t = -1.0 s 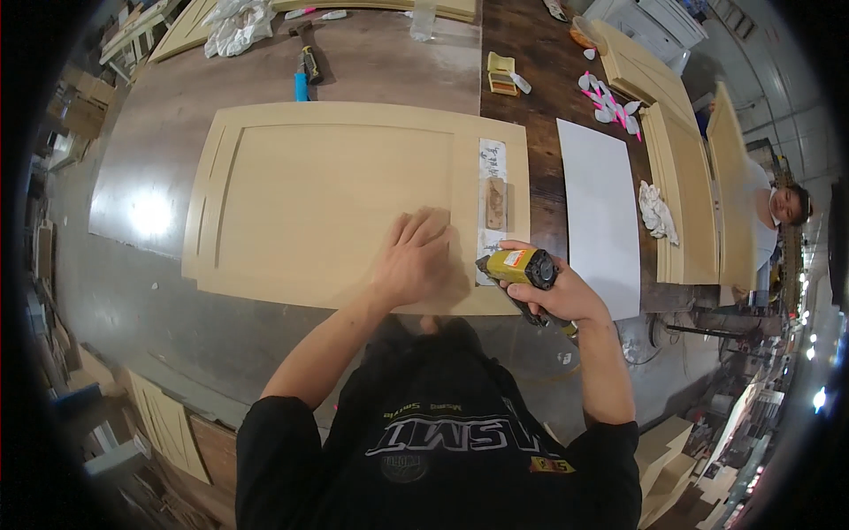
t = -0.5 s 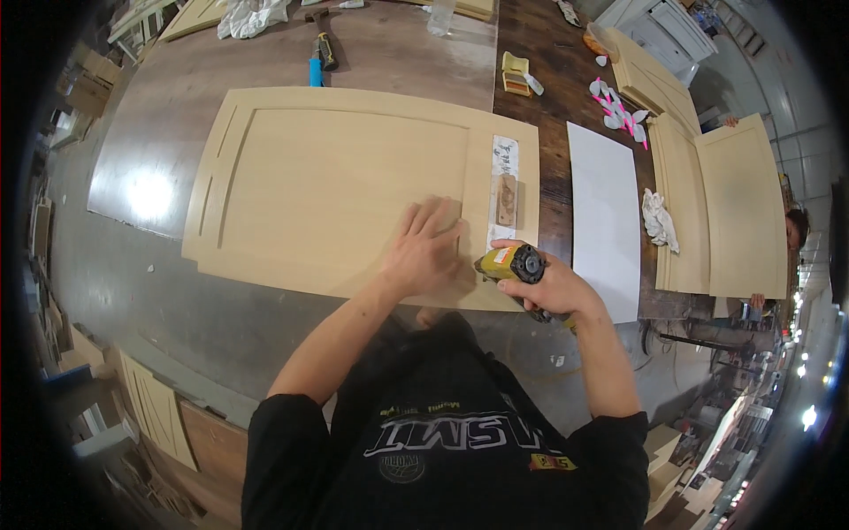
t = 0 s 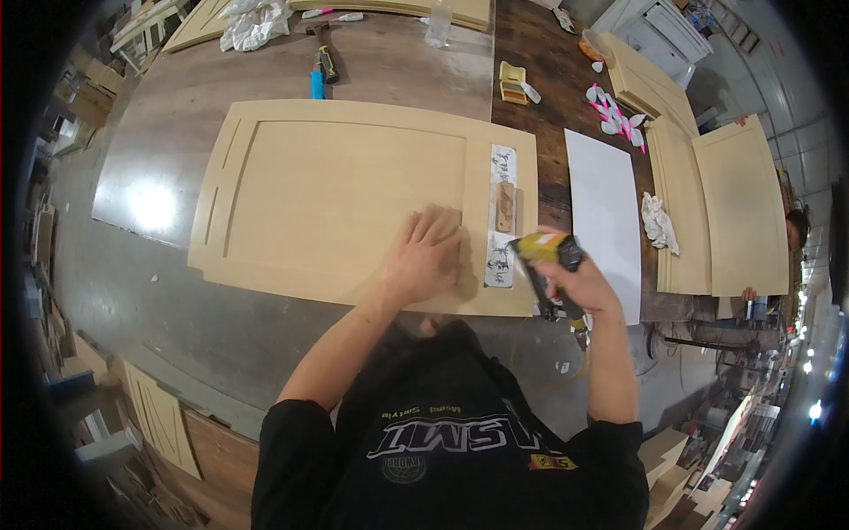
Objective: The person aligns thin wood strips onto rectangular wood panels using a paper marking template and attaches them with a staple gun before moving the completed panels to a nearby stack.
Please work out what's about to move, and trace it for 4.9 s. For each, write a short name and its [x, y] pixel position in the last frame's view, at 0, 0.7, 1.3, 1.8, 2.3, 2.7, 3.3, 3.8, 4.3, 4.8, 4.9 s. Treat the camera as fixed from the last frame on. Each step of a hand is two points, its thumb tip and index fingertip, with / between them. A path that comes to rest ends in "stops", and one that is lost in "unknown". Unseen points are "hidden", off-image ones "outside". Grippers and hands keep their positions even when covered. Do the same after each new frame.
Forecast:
yellow and black staple gun: [547, 258] [544, 232] stops
white marking template with wooden handle: [501, 215] [508, 214] [574, 220] [558, 305] stops
beige rectangular wood panel: [361, 203] [361, 203] [366, 199] [391, 88] [412, 155] [339, 319] outside outside outside outside outside
left hand: [455, 267]/[463, 229] [452, 261]/[454, 227] [387, 300]/[395, 268] [308, 141]/[257, 129] [308, 236]/[329, 212] [282, 455]/[282, 436] outside outside outside outside outside
right hand: [539, 266]/[539, 229] [492, 223]/[507, 193] [543, 256]/[559, 232] [577, 203]/[592, 179] [627, 215]/[624, 188] [520, 205]/[511, 190] [301, 461]/[296, 450] outside [369, 526]/[370, 519] [389, 431]/[389, 426] [383, 417]/[383, 414]

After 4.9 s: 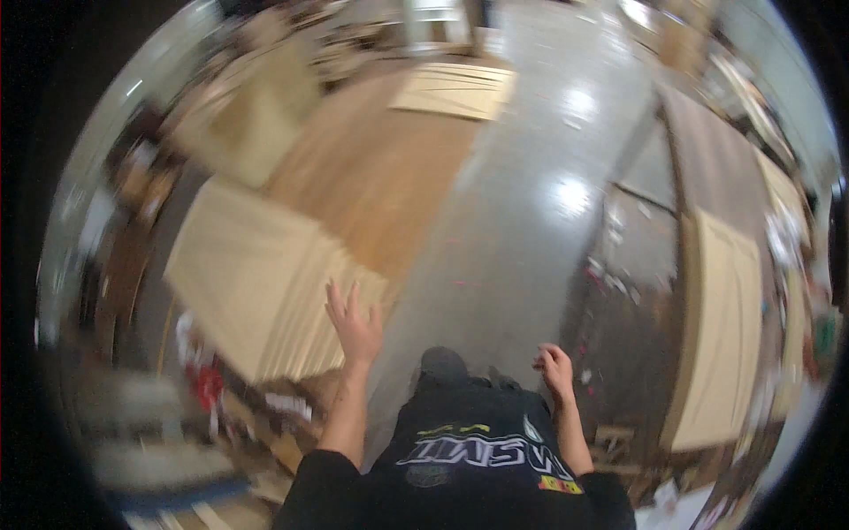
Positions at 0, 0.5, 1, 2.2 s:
white marking template with wooden handle: [726, 456] [726, 456] [684, 493] [714, 436]
left hand: [372, 304]/[350, 280] [647, 324]/[663, 312] [701, 326]/[714, 323] [707, 316]/[718, 315]
right hand: [542, 348]/[539, 348] [683, 405]/[678, 402] [656, 491]/[655, 504] [676, 468]/[679, 474]

